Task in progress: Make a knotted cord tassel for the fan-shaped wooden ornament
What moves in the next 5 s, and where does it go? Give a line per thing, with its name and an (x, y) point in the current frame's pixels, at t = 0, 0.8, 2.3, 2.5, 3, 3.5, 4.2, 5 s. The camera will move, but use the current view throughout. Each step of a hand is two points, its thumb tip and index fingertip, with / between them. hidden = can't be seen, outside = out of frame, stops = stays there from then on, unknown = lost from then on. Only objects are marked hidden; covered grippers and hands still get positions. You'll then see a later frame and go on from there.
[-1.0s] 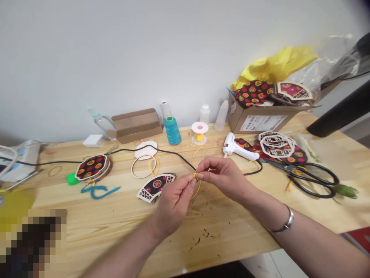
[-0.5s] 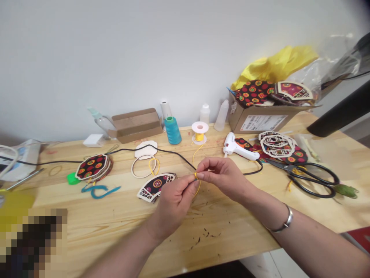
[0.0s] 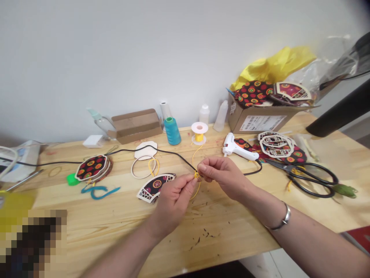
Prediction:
left hand: (196, 182)/(205, 179) (197, 182)/(205, 179) (196, 180)/(204, 178) (195, 180)/(203, 178) (196, 181)/(201, 188) (197, 180)/(205, 184) (197, 177)/(201, 178) (196, 178)/(200, 188)
right hand: (198, 166)/(201, 175) (197, 175)/(199, 176) (200, 167)/(204, 171) (201, 164)/(204, 169) (204, 159)/(206, 165) (204, 160)/(202, 166) (201, 166)/(204, 170) (203, 162)/(201, 169)

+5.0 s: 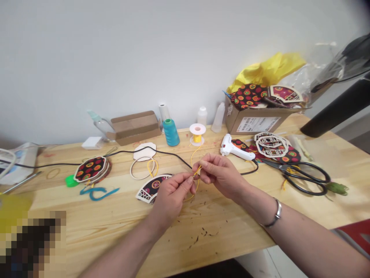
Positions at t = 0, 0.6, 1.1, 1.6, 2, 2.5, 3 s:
yellow cord: (197, 173) (197, 174) (196, 178) (196, 184) (197, 182) (196, 180) (196, 178)
teal thread tassel: hidden hidden hidden hidden (193, 175) (196, 164) (198, 158)
right hand: (200, 162)/(199, 169) (202, 163)/(204, 170) (200, 164)/(199, 161) (196, 175)/(192, 179) (200, 167)/(199, 172) (207, 154)/(208, 160) (213, 146)/(213, 151)

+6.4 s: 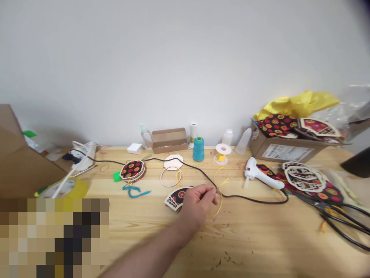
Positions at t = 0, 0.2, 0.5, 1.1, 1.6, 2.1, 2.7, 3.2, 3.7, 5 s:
yellow cord: (220, 190) (221, 191) (222, 190) (221, 189) (225, 189) (213, 178) (201, 165) (202, 168) stops
white spool of yellow cord: (222, 154) (222, 154) (220, 151) (209, 143) stops
teal thread cone: (198, 150) (198, 150) (198, 150) (198, 150) (199, 152) (231, 152) (226, 153) stops
left hand: (216, 189)/(218, 202) (217, 189)/(218, 203) (218, 190)/(218, 203) (218, 190)/(220, 204) (218, 191)/(220, 205) (211, 182)/(213, 194) (200, 171)/(202, 175) (202, 173)/(204, 175) stops

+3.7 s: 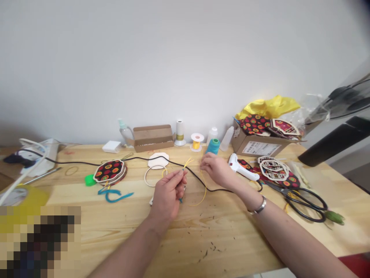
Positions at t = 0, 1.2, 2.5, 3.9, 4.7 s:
yellow cord: (186, 165) (188, 167) (201, 178) (204, 179) (201, 176)
teal thread tassel: (182, 200) (181, 203) hidden (193, 212) (190, 208)
left hand: (187, 171)/(188, 173) (188, 173)/(189, 175) (198, 182)/(200, 192) (204, 183)/(205, 188) (201, 181)/(199, 190)

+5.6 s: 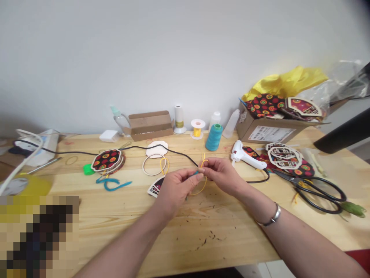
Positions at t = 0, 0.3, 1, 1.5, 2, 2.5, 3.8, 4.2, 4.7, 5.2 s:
yellow cord: (202, 166) (202, 166) (202, 165) (199, 164) (199, 164) (199, 165) (200, 166) (200, 166) (208, 180) (199, 163)
teal thread tassel: (196, 173) (197, 171) (196, 169) (195, 168) (185, 197) (183, 196) hidden hidden hidden hidden
left hand: (202, 173)/(203, 179) (198, 174)/(202, 174) (196, 176)/(201, 172) (195, 171)/(196, 181) (197, 171)/(196, 177) (196, 170)/(197, 178) (193, 173)/(198, 172) (192, 172)/(197, 173) (201, 180)/(206, 184) (193, 169)/(195, 176)
right hand: (197, 169)/(203, 175) (197, 169)/(203, 175) (197, 168)/(205, 174) (199, 172)/(196, 170) (199, 167)/(201, 172) (196, 174)/(198, 178) (196, 181)/(195, 186) (199, 179)/(197, 184) (204, 170)/(204, 175) (197, 174)/(199, 180)

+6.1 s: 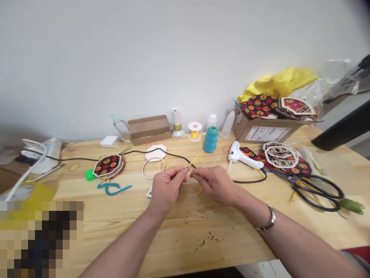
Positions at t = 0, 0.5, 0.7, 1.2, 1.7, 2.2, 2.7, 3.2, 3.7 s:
yellow cord: (192, 163) (191, 163) (192, 164) (204, 179) (193, 164) (189, 172) (200, 172) (194, 165) (193, 165)
left hand: (188, 169)/(189, 174) (187, 169)/(187, 172) (188, 169)/(189, 173) (196, 181)/(199, 186) (188, 169)/(188, 176) (186, 169)/(187, 175) (195, 176)/(195, 184) (189, 172)/(189, 180) (188, 172)/(190, 178)
right hand: (195, 175)/(193, 182) (198, 180)/(196, 186) (200, 179)/(195, 182) (199, 169)/(197, 172) (197, 174)/(197, 182) (194, 179)/(198, 190) (199, 170)/(196, 175) (198, 177)/(199, 184) (198, 181)/(196, 186)

